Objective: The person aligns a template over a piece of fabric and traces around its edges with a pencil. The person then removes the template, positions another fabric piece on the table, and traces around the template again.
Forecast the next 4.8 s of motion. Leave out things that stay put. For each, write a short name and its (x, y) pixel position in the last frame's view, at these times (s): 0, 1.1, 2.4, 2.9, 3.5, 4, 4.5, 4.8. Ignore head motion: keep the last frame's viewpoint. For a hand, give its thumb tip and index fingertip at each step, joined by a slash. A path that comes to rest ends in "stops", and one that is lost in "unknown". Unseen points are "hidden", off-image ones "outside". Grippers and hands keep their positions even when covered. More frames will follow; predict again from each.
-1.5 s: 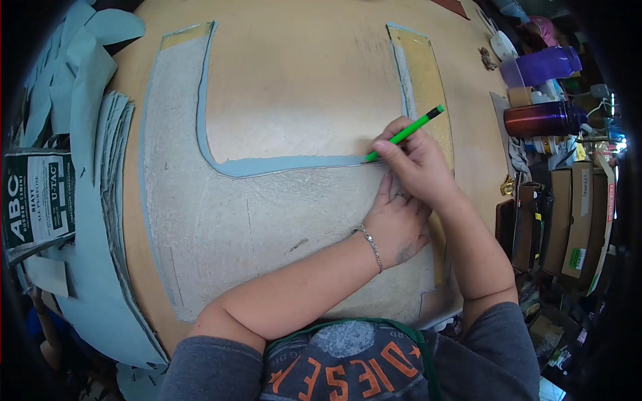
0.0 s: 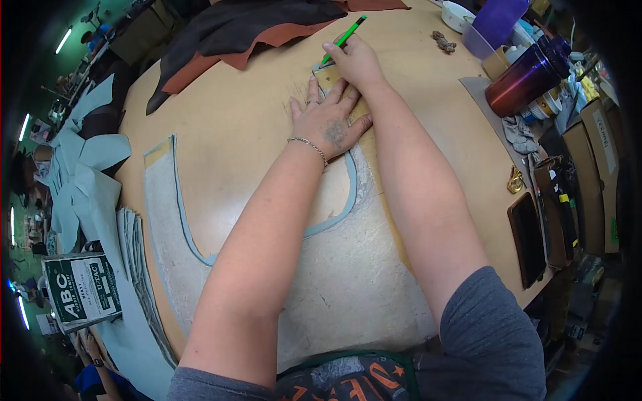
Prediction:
green pencil: (343, 39) (399, 60) (481, 269) (504, 347) (478, 250) (487, 350) (475, 291) (464, 259)
U-shaped cardboard template: (326, 281) (326, 281) (326, 281) (326, 281) (326, 281) (326, 281) (326, 281) (313, 251)
left hand: (371, 119)/(356, 83) (388, 149)/(355, 92) (423, 279)/(423, 214) (353, 320)/(339, 293) (442, 309)/(438, 261) (441, 307)/(436, 260) (216, 342)/(193, 332) (197, 340)/(188, 335)
right hand: (324, 45)/(334, 46) (379, 60)/(386, 63) (466, 269)/(470, 267) (486, 353)/(487, 347) (464, 248)/(464, 243) (473, 350)/(476, 347) (471, 304)/(473, 294) (444, 276)/(454, 267)

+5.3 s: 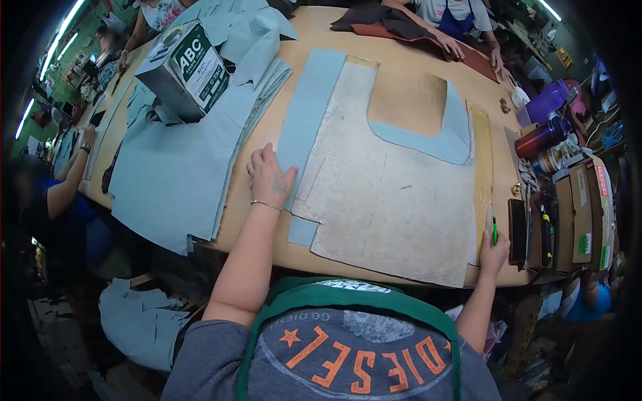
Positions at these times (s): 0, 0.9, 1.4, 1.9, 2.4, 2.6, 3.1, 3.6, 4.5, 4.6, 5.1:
green pencil: (495, 232) (500, 229) (495, 230) (496, 229) (497, 231) (498, 230) (498, 229) (453, 183) (192, 87) (202, 91) (374, 96)
U-shaped cardboard template: (396, 195) (410, 193) (419, 191) (412, 195) (401, 205) (401, 205) (399, 203) (378, 222) stops
light blue fabric piece: (306, 130) (170, 226) (141, 330) (133, 321) stops
light blue fabric piece: (181, 170) (181, 170) (181, 170) (181, 170) (167, 182) (166, 182) (164, 176) (158, 175) (176, 165) (178, 162) (215, 170)
left hand: (290, 167)/(270, 150) (93, 261)/(96, 252) (133, 373)/(139, 381) (99, 301)/(93, 301) (223, 175)/(215, 177) (217, 170)/(214, 174) (218, 164)/(218, 166) (209, 153)/(202, 156) (139, 182)/(127, 177) (134, 187)/(124, 185) (130, 177)/(120, 180)
right hand: (488, 233)/(500, 231) (487, 226)/(498, 232) (487, 227)/(499, 234) (487, 227)/(499, 234) (487, 229)/(497, 236) (487, 228)/(498, 234) (487, 229)/(498, 235) (438, 180)/(443, 181) (175, 109)/(177, 111) (184, 113)/(186, 114) (359, 110)/(343, 108)

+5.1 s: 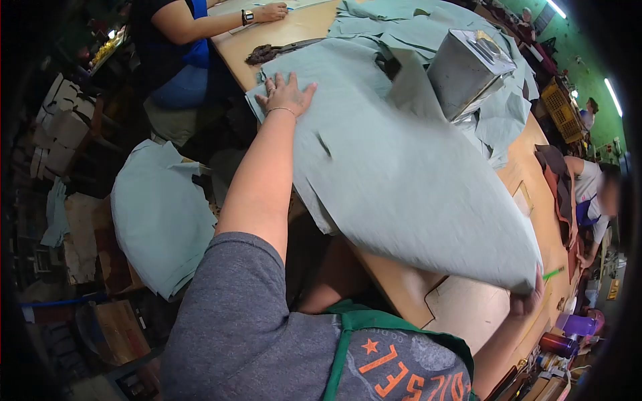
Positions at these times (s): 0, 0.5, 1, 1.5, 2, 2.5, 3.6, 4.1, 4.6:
green pencil: (551, 274) (506, 300) (503, 314) (503, 316) (496, 317) (498, 360) (494, 396) outside outside
light blue fabric piece: (421, 190) (421, 216) (421, 220) (422, 222) (413, 218) (409, 212) (467, 324) (461, 326) (459, 325)
left hand: (313, 86)/(292, 74) (273, 81)/(262, 80) (256, 74)/(249, 79) (216, 77)/(214, 86) (297, 255)/(294, 252) (288, 224)/(296, 214) (433, 276)/(432, 252) (442, 315)/(438, 306) (462, 296)/(455, 291)
right hand: (539, 270)/(531, 256) (499, 302)/(500, 303) (498, 313)/(499, 315) (498, 313)/(500, 314) (492, 322)/(499, 319) (493, 358)/(491, 361) (486, 395)/(490, 389) (481, 400)/(486, 392) outside/(474, 398)

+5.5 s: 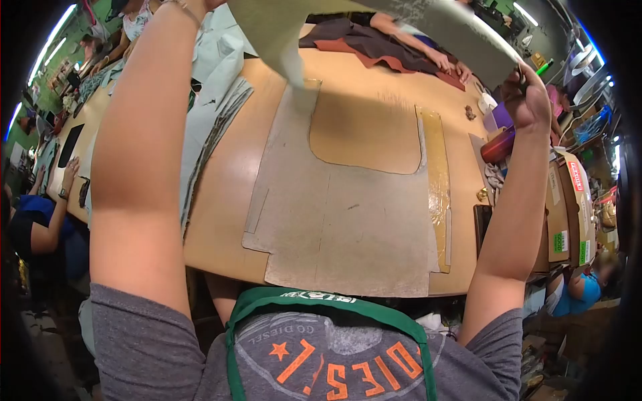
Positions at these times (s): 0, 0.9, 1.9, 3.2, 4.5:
green pencil: (542, 69) (442, 249) (479, 214) (559, 223) (585, 278)
U-shaped cardboard template: (351, 221) (351, 221) (451, 202) (524, 150) (503, 155)
light blue fabric piece: (401, 15) (339, 212) (352, 208) (346, 204) (348, 210)
left hand: outside (257, 249)/(248, 241) (303, 217)/(288, 180) (374, 270)/(381, 230) (346, 200)/(330, 167)
right hand: (513, 66)/(509, 64) (426, 255)/(437, 243) (464, 217)/(464, 206) (551, 202)/(557, 198) (573, 259)/(575, 256)

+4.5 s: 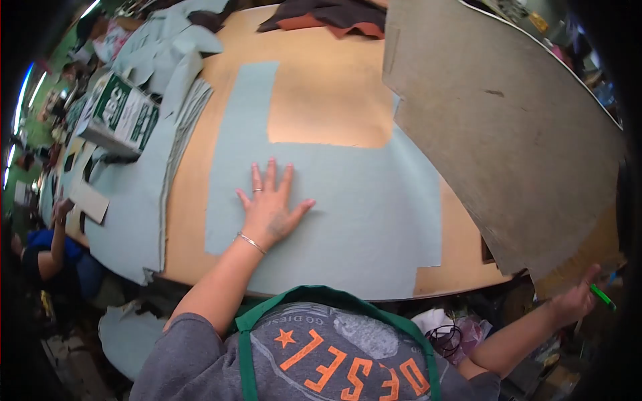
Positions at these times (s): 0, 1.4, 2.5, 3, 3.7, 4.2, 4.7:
green pencil: (602, 296) (435, 209) (438, 215) (407, 285) (454, 211) stops
U-shaped cardboard template: (507, 130) (330, 205) (333, 213) (330, 202) (301, 204) (306, 198) (301, 200)
light blue fabric piece: (326, 206) (329, 133) stops
left hand: (313, 200)/(291, 165) (229, 170)/(221, 152) (236, 200)/(218, 163) (297, 283)/(307, 260) (214, 192)/(209, 186) (225, 196)/(212, 181) (224, 201)/(211, 179)
right hand: (592, 269)/(594, 263) (429, 213)/(440, 208) (431, 228)/(445, 211) (404, 293)/(413, 281) (442, 217)/(448, 213) (446, 221)/(449, 215) (443, 223)/(449, 216)

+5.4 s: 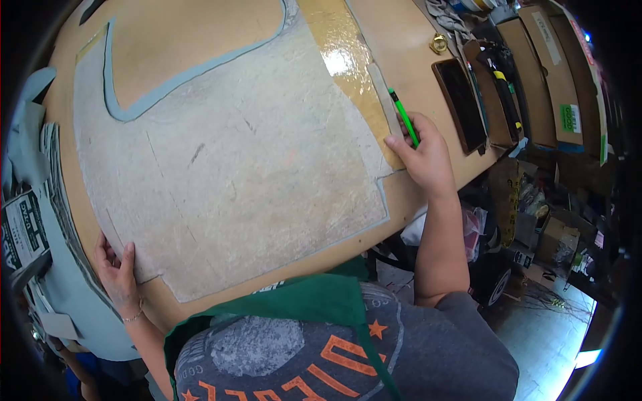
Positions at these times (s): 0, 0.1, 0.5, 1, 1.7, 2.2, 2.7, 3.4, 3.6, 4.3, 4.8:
U-shaped cardboard template: (241, 165) (237, 162) (214, 142) (212, 138) (203, 187) (207, 197) (236, 176) (241, 175) (242, 175) (217, 176) (214, 177)

